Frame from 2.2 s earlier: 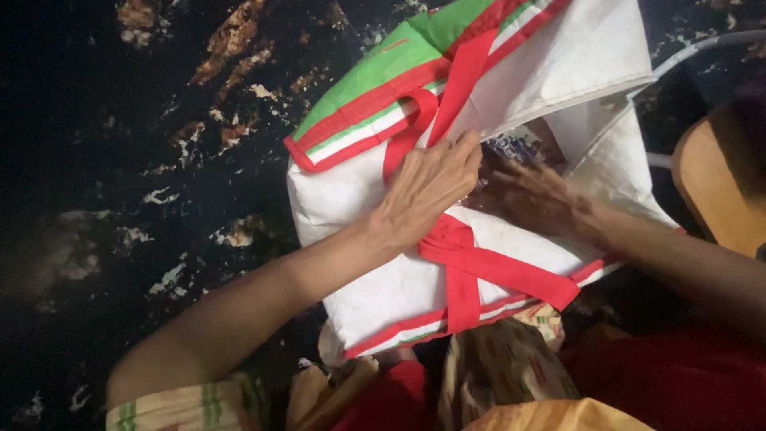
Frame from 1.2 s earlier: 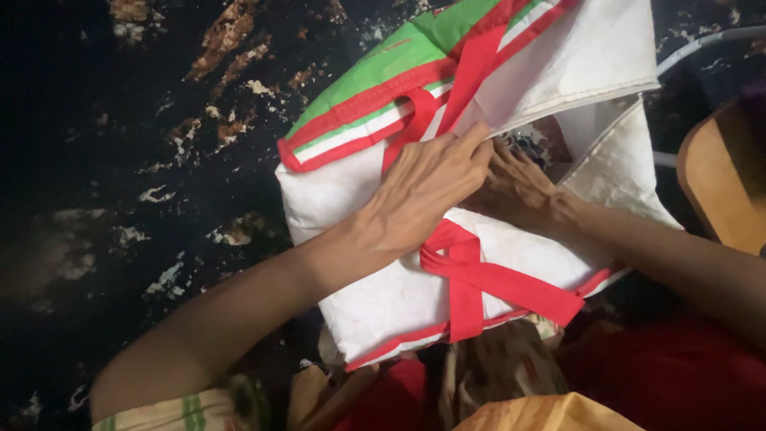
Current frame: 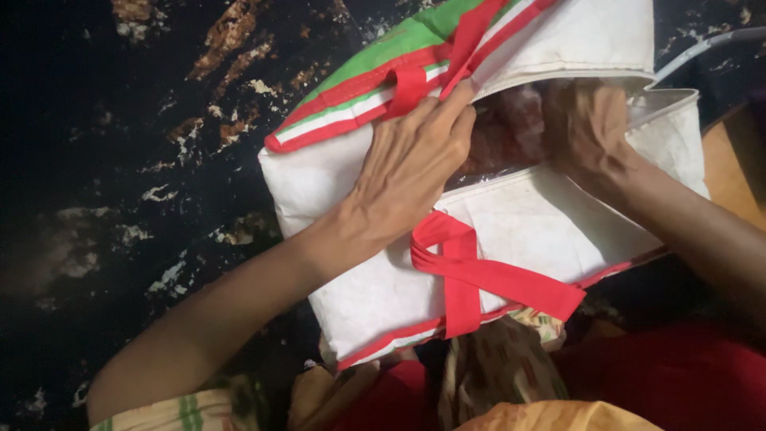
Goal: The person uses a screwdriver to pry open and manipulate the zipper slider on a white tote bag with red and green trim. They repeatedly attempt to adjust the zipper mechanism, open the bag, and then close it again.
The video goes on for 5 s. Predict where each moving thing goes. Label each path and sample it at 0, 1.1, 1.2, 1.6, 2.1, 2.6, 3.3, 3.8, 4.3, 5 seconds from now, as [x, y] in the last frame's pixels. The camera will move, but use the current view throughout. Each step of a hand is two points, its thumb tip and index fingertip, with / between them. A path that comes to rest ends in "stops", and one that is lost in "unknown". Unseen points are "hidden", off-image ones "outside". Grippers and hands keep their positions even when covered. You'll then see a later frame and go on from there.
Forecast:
left hand: [437, 148]/[469, 110] [458, 153]/[480, 127] [450, 156]/[479, 128] [449, 160]/[474, 136] [462, 165]/[478, 146] [453, 177]/[478, 148] [449, 165]/[472, 146] [459, 179]/[474, 164] [470, 183]/[478, 177] [464, 186]/[478, 174]
right hand: [550, 113]/[553, 85] [495, 166]/[476, 135] [502, 172]/[480, 134] [496, 169]/[484, 146] [484, 190]/[476, 168] [495, 213]/[492, 199] [509, 154]/[498, 135] [501, 223]/[486, 210] [527, 170]/[512, 149] [501, 218]/[488, 194]

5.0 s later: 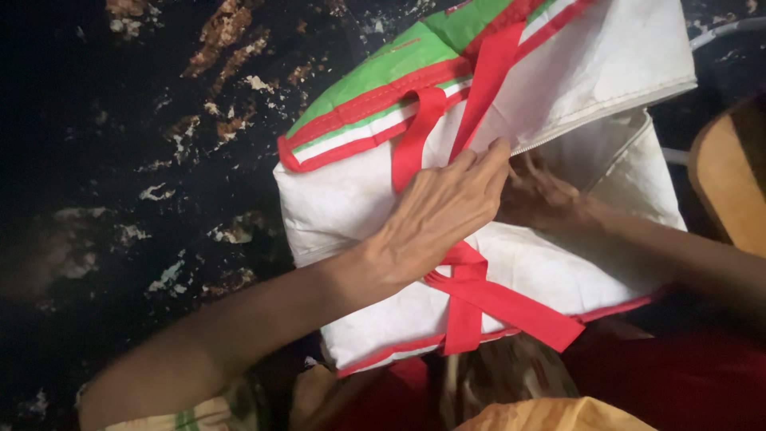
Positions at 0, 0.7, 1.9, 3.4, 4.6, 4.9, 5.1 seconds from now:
white tote bag with red and green trim: [483, 182] [486, 183] [490, 187] [477, 170] stops
left hand: [464, 180]/[478, 167] [462, 186]/[484, 162] [467, 191]/[510, 147] [390, 205]/[399, 190] [394, 203]/[414, 187] [417, 220]/[409, 200] [409, 216]/[413, 204]
right hand: [501, 208]/[488, 183] [503, 187]/[501, 152] [497, 210]/[479, 191] [451, 193]/[452, 177] [472, 193]/[463, 176] [467, 197]/[457, 185] [452, 224]/[443, 210]

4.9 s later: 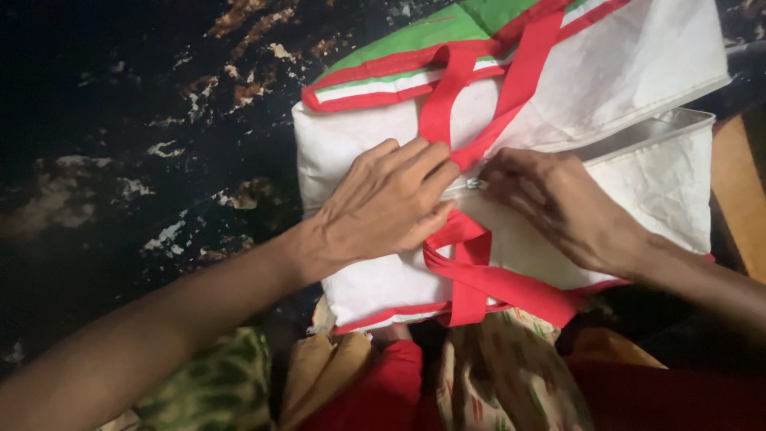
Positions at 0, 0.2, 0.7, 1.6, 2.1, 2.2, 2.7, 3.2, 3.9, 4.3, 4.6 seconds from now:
white tote bag with red and green trim: [503, 165] [502, 163] [501, 162] [488, 154] [506, 148] [508, 149] [499, 147] [503, 143] [499, 144] [506, 141] [504, 140]
left hand: [443, 204]/[439, 183] [435, 201]/[440, 188] [432, 220]/[432, 210] [427, 185]/[434, 175] [418, 185]/[428, 173] [419, 185]/[428, 174] [424, 189]/[426, 182] [420, 171]/[426, 166] [415, 171]/[419, 168] [418, 168]/[423, 164] [431, 169]/[452, 161]
right hand: [496, 186]/[486, 175] [476, 214]/[467, 200] [582, 282]/[564, 277] [545, 179]/[540, 169] [550, 147]/[546, 134] [549, 148]/[545, 135] [533, 141]/[529, 120] [535, 43]/[533, 4] [512, 64]/[510, 13] [511, 39]/outside [503, 49]/outside

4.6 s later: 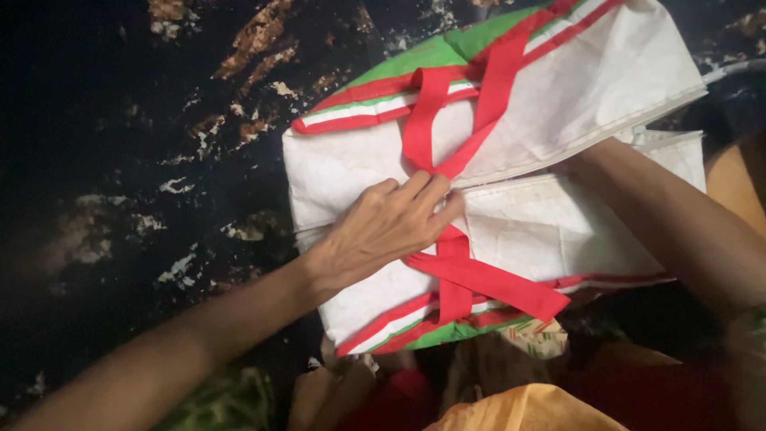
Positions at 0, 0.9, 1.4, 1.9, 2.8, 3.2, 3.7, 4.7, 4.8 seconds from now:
white tote bag with red and green trim: [491, 177] [485, 176] [490, 176] [481, 175] [482, 175] [485, 176] [501, 182] stops
left hand: [423, 207]/[442, 199] [426, 128]/[429, 120] [423, 120]/[460, 73] [412, 120]/[448, 71] [414, 139]/[449, 88] [431, 141]/[486, 91] [481, 197]/[533, 116] [429, 177]/[466, 154] [410, 189]/[431, 174]
right hand: [487, 89]/[478, 31] [488, 159]/[459, 116] [477, 77]/[457, 22] [481, 90]/[469, 47] [476, 103]/[473, 73] [472, 134]/[473, 113] [492, 235]/[492, 214] [466, 234]/[435, 209] [460, 249]/[441, 211]

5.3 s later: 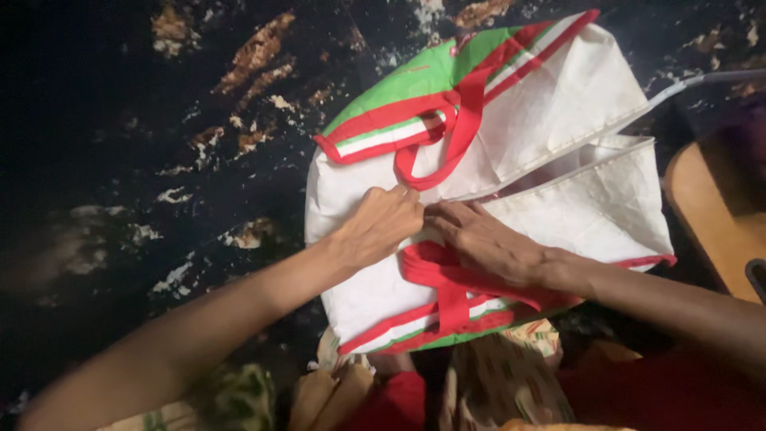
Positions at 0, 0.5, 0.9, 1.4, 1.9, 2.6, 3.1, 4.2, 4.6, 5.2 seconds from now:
left hand: [398, 221]/[405, 216] [411, 221]/[411, 214] [417, 222]/[416, 217] [417, 215]/[409, 199] [412, 225]/[407, 207] [413, 215]/[405, 208] [410, 221]/[402, 211] [430, 203]/[418, 190] stops
right hand: [436, 258]/[423, 221] [439, 224]/[439, 208] [440, 223]/[455, 224] [434, 193]/[443, 191] [430, 208]/[449, 213] [433, 212]/[432, 197] [441, 205]/[447, 190] [470, 167]/[469, 172] [470, 174]/[467, 173] [491, 173]/[494, 175]

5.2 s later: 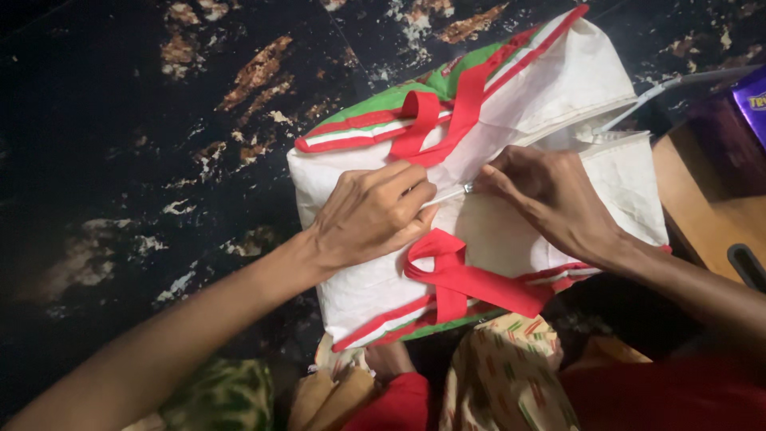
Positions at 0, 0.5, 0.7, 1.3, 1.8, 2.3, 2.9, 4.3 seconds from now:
left hand: [427, 210]/[419, 198] [443, 210]/[435, 195] [441, 210]/[432, 197] [432, 211]/[417, 208] stops
right hand: [487, 177]/[491, 178] [487, 177]/[488, 181] [487, 179]/[488, 183] [492, 174]/[494, 177] [492, 176]/[491, 181] [488, 182]/[484, 187] [475, 189]/[472, 193] [479, 187]/[475, 193]

